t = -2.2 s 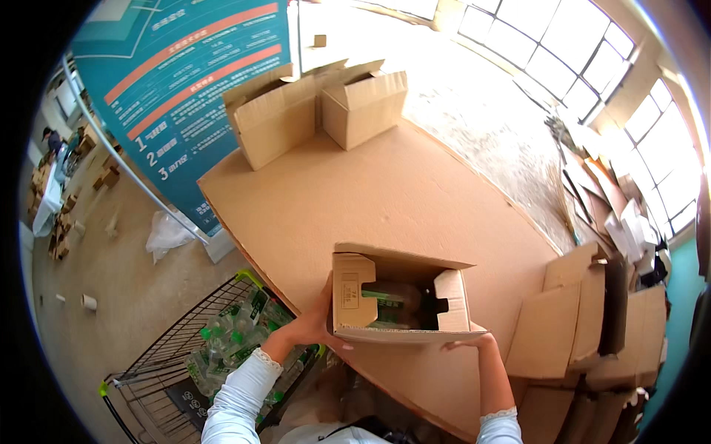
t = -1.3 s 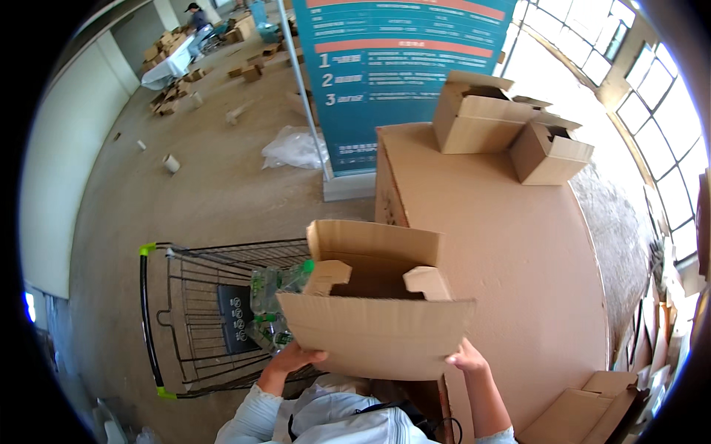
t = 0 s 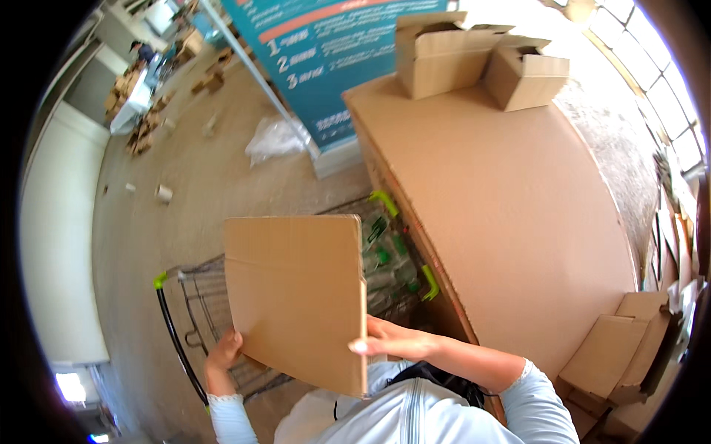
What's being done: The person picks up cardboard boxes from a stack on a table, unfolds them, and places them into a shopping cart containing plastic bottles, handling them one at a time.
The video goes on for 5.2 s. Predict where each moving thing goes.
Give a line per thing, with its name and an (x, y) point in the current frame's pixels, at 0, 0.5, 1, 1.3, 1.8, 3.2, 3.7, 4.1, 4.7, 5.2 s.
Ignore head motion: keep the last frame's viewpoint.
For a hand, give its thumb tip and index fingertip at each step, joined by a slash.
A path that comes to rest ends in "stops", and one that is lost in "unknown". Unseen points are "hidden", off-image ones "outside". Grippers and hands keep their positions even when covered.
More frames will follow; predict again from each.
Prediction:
open brown cardboard box: (298, 300) (561, 312) (556, 349) (573, 332) (583, 276) (548, 438) (565, 434) (569, 419) stops
left hand: (237, 334)/(254, 317) (446, 298)/(453, 276) (496, 254)/(498, 238) (554, 252)/(549, 232) (545, 217)/(539, 216) (550, 369)/(549, 372) (536, 389)/(545, 370) (530, 392)/(537, 379) (491, 192)/(489, 187) (521, 80)/(516, 80)
right hand: (359, 349)/(337, 305) (527, 381)/(578, 316) (520, 360)/(559, 334) (534, 343)/(546, 323) (544, 326)/(581, 298) (473, 437)/(478, 435) (496, 427)/(499, 426) (483, 426)/(480, 432) (500, 307)/(522, 288) (495, 309)/(518, 287)

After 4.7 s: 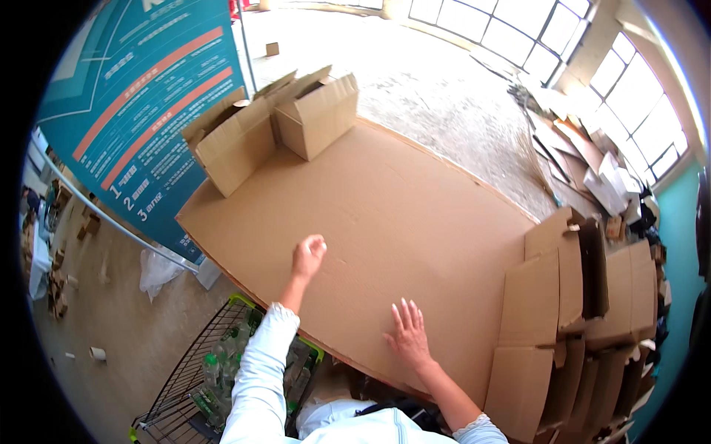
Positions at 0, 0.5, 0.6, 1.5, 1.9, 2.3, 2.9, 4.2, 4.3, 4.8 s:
open brown cardboard box: (318, 114) (320, 114) (320, 115) (310, 239) (334, 269) (342, 281) (256, 363) (208, 380) (235, 362) (433, 337)
left hand: (325, 243)/(323, 239) (311, 124)/(309, 126) (311, 125)/(310, 133) (303, 291)/(298, 314) (292, 341)/(247, 299) (306, 348)/(261, 291) (266, 436)/(233, 400) (177, 427)/(186, 412) (185, 403)/(196, 386) (361, 349)/(375, 320)
right hand: (388, 334)/(398, 308) (387, 337)/(394, 310) (388, 336)/(394, 312) (396, 307)/(404, 285) (392, 238)/(376, 232) (387, 239)/(372, 234) (310, 327)/(306, 328) (266, 415)/(259, 361) (298, 410)/(294, 348) (419, 413)/(481, 375)

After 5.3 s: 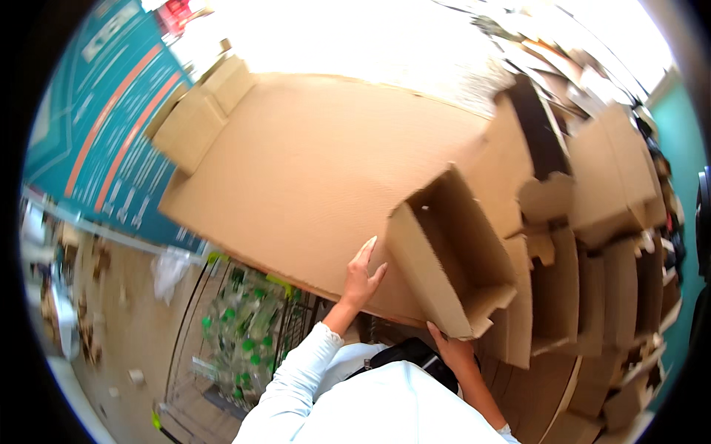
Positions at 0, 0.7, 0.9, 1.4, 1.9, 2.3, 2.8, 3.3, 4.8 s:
wire shopping cart with green corners: (233, 344) (232, 369) (233, 372) (211, 360) (183, 345) (178, 335) stops
left hand: (380, 266)/(369, 238) (286, 350)/(279, 357) (285, 349)/(278, 356) (242, 324)/(239, 331) (211, 318)/(209, 324) (208, 322)/(204, 325) (201, 318)/(187, 305) (174, 170)/(178, 169) (168, 168)/(171, 168)
right hand: (431, 325)/(440, 315) (441, 327)/(452, 309) (443, 327)/(453, 309) (448, 327)/(461, 315) (384, 343)/(405, 352) (326, 317)/(343, 325) (300, 274)/(315, 266) (234, 141)/(246, 139) (175, 271)/(171, 250)

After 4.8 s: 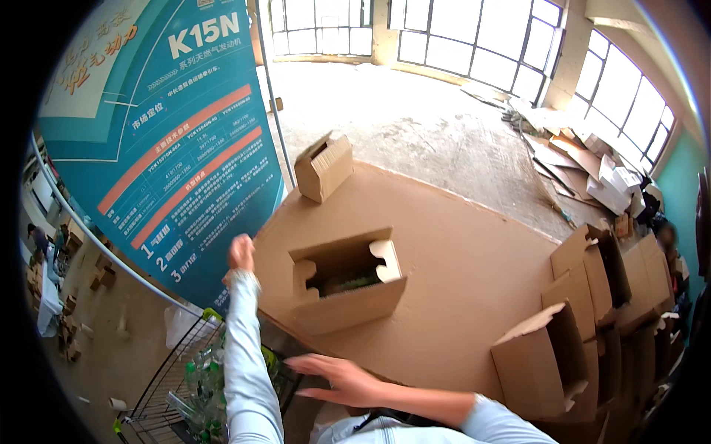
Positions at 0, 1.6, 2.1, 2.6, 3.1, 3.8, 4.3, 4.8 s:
large open brown cardboard box: (347, 282) (367, 286) (379, 307) (349, 331) (214, 379) (188, 419) (159, 401) (304, 319)
left hand: (251, 239)/(253, 239) (312, 294)/(315, 283) (321, 335)/(319, 321) (289, 361)/(284, 345) (211, 414)/(233, 409) outside (159, 439)/(161, 434) (248, 342)/(254, 334)
right hand: (309, 388)/(299, 362) (410, 274)/(406, 269) (419, 289)/(410, 287) (390, 301)/(379, 299) (245, 350)/(260, 355) (198, 402)/(232, 424) (191, 410)/(214, 408) (356, 385)/(382, 341)

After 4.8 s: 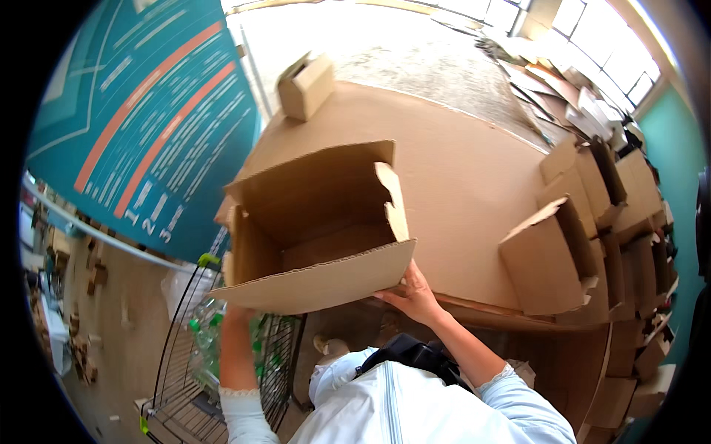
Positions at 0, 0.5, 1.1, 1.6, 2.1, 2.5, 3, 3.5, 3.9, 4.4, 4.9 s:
large open brown cardboard box: (314, 228) (446, 223) (508, 172) (539, 177) stops
small open brown cardboard box: (306, 87) (306, 87) (306, 87) (306, 87) (306, 87) (314, 91) (340, 187) (355, 225) (359, 237) (375, 243) (253, 293)
left hand: (253, 278)/(257, 269) (336, 247)/(343, 230) (467, 158)/(453, 147) (515, 219)/(516, 207) (296, 89)/(282, 81) (313, 96)/(306, 105) (315, 210)/(312, 213) (315, 259)/(294, 205) (337, 276)/(313, 231) (363, 293)/(330, 251) (249, 351)/(235, 332)
right hand: (378, 295)/(397, 240) (454, 286)/(477, 254) (477, 230)/(510, 221) (460, 251)/(486, 233) (458, 265)/(473, 238) (444, 272)/(458, 245) (383, 232)/(400, 196) (386, 248)/(380, 224) (395, 255)/(384, 222) (416, 265)/(404, 244) (283, 294)/(276, 277)

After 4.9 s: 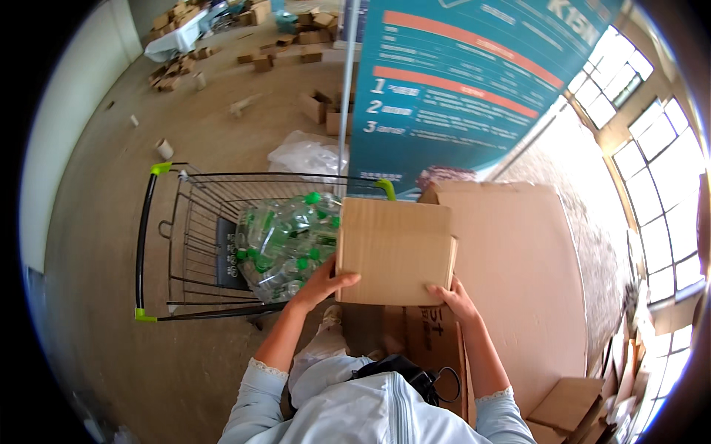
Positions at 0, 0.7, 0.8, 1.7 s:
small open brown cardboard box: (396, 252) (314, 278) (313, 272) (472, 372)
left hand: (356, 281)/(348, 251) (265, 270)/(283, 292) (264, 272)/(280, 290) (425, 345)/(435, 325)
right hand: (429, 288)/(429, 269) (352, 261)/(349, 292) (354, 263)/(350, 281) (478, 405)/(514, 381)

